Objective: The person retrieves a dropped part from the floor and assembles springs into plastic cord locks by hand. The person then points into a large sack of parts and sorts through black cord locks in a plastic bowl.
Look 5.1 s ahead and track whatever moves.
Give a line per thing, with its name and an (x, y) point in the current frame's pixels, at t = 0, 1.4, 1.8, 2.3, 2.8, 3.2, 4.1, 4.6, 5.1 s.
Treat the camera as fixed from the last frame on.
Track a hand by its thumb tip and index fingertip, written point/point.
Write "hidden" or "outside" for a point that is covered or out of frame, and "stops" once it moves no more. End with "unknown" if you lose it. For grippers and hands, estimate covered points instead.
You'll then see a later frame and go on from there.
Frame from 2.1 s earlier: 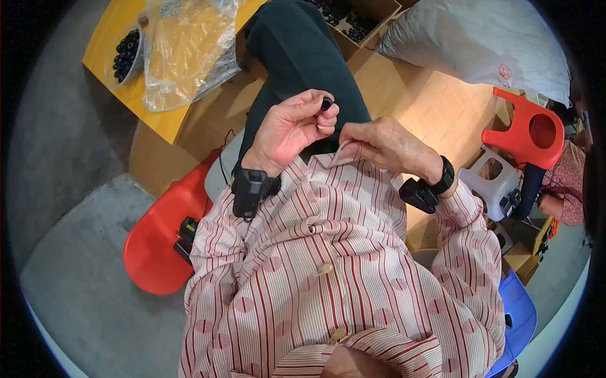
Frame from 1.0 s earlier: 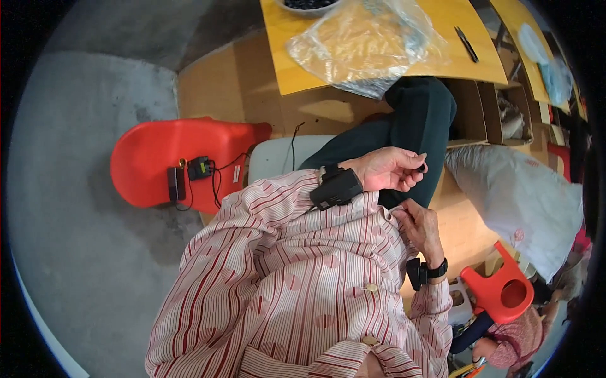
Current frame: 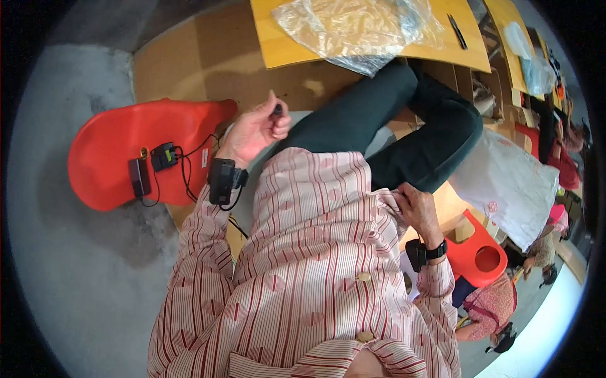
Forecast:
left hand: (267, 94)/(280, 115) (231, 94)/(241, 98) (239, 57)/(245, 65) (261, 22)/(261, 24) (274, 21)/(269, 10) (278, 10)/(275, 1) (271, 21)/(268, 28) (289, 64)/(292, 67) (319, 114)/(318, 122)
right hand: (395, 195)/(399, 194) (383, 72)/(381, 65) (314, 34)/(310, 21) (319, 63)/(322, 43) unknown

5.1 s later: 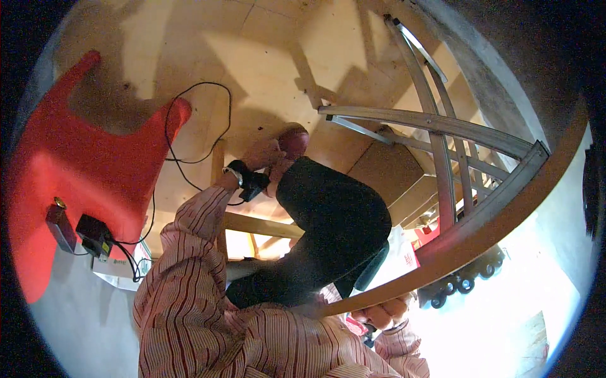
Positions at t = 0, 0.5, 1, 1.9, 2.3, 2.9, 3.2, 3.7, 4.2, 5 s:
left hand: (283, 155)/(276, 157) (336, 108)/(331, 108) (355, 89)/(349, 85) (315, 189)/(310, 179) (269, 181)/(258, 178) (251, 241)/(242, 240) (281, 270)/(269, 265) (325, 279)/(314, 277) (380, 264)/(379, 260) (382, 264)/(380, 260)
right hand: (349, 305)/(364, 307) (358, 300)/(368, 306) (379, 331)/(389, 334) (370, 250)/(380, 257) (363, 255)/(375, 250) (381, 289)/(395, 282) (420, 258)/(425, 258) (450, 230)/(456, 225) (426, 236)/(433, 230) (443, 237)/(447, 232)

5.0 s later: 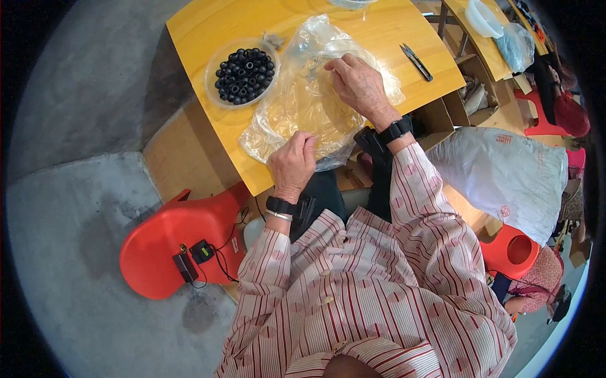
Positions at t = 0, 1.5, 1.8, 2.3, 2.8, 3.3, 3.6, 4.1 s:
small metal spring: hidden (325, 92) (342, 107) (368, 132) (390, 156) hidden hidden hidden
right hand: (336, 73)/(333, 69) (332, 96)/(332, 90) (347, 99)/(343, 93) (332, 105)/(332, 99) (398, 158)/(401, 156) (428, 197)/(433, 196) (459, 218)/(462, 218) (475, 225)/(471, 225)

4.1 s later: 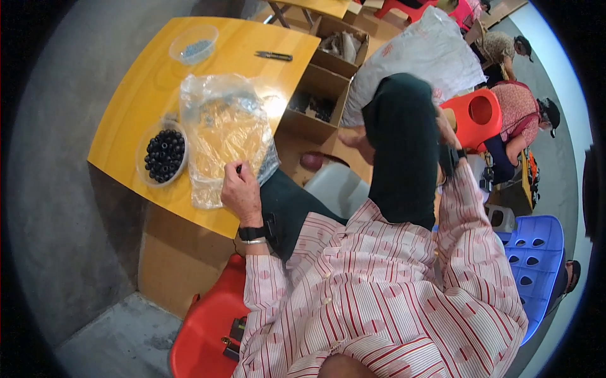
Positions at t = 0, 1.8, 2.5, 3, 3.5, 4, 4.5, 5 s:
black cord lock barrel: (239, 169) hidden hidden (280, 211) (165, 271) (231, 251) (318, 220) (324, 208)
small metal spring: hidden (434, 66) (340, 226) (327, 200) (330, 211) (336, 214) (348, 196) (339, 199)
left hand: (245, 163)/(240, 165) (220, 157)/(216, 163) (205, 180)/(205, 181) (273, 211)/(275, 200) (163, 270)/(163, 258) unknown
right hand: (419, 121)/(417, 125) (442, 71)/(435, 77) (350, 232)/(350, 233) (336, 199)/(334, 199) (337, 211)/(336, 211) (343, 213)/(340, 214) (355, 199)/(353, 198) (348, 199)/(345, 198)

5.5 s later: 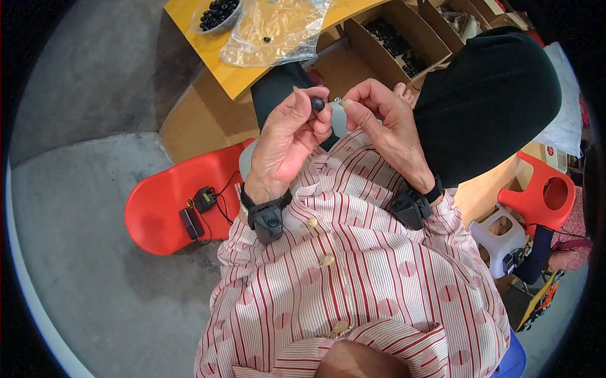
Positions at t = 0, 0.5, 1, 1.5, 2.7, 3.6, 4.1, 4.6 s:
black cord lock barrel: (317, 104) (315, 107) (313, 111) (315, 115) (318, 117) (330, 123) (330, 125) (330, 116)
black cord lock plunger: (266, 40) (266, 40) (266, 40) (266, 40) (266, 40) (268, 39) (291, 59) (326, 93)
small metal spring: (338, 101) (333, 108) (332, 112) (326, 118) (318, 116) (331, 123) (330, 125) (331, 116)
left hand: (292, 90)/(323, 94) (300, 100)/(317, 95) (306, 112)/(317, 102) (314, 118)/(318, 103) (303, 109)/(324, 109) (264, 45)/(264, 39) (269, 42)/(267, 37) (325, 94)/(327, 88)
right hand: (347, 105)/(347, 107) (341, 112)/(343, 112) (339, 115)/(342, 113) (335, 121)/(338, 120) (329, 123)/(337, 112) (332, 131)/(335, 118) (330, 132)/(333, 119) (332, 127)/(342, 111)

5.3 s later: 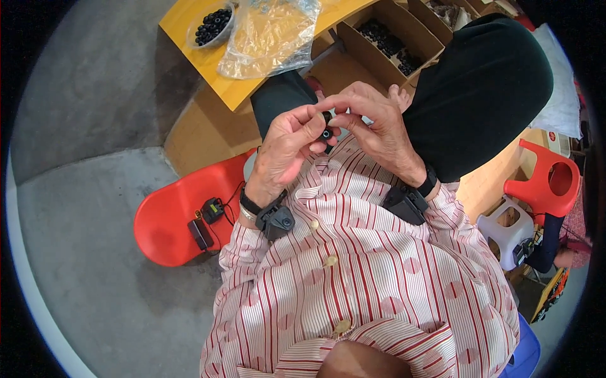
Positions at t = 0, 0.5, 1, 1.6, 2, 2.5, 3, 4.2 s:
black cord lock barrel: (326, 134) (316, 129) (322, 122) (323, 124) (323, 125) (321, 126) stops
black cord lock plunger: (327, 116) (332, 111) (327, 114) (327, 119) (327, 121) (323, 125) (324, 129) (318, 132)
small metal spring: (326, 134) (316, 129) (323, 121) hidden hidden hidden hidden hidden
left hand: (319, 115)/(329, 112) (305, 112)/(317, 119) (310, 119)/(320, 110) (315, 125)/(319, 113) (323, 130)/(319, 115) (325, 135)/(322, 115) (323, 133)/(321, 109) (320, 136)/(315, 110)
right hand: (334, 120)/(330, 106) (336, 118)/(331, 110) (336, 123)/(331, 112) (336, 128)/(332, 116) (334, 130)/(334, 119) (333, 135)/(337, 124) (328, 143)/(339, 128) (330, 143)/(338, 127)

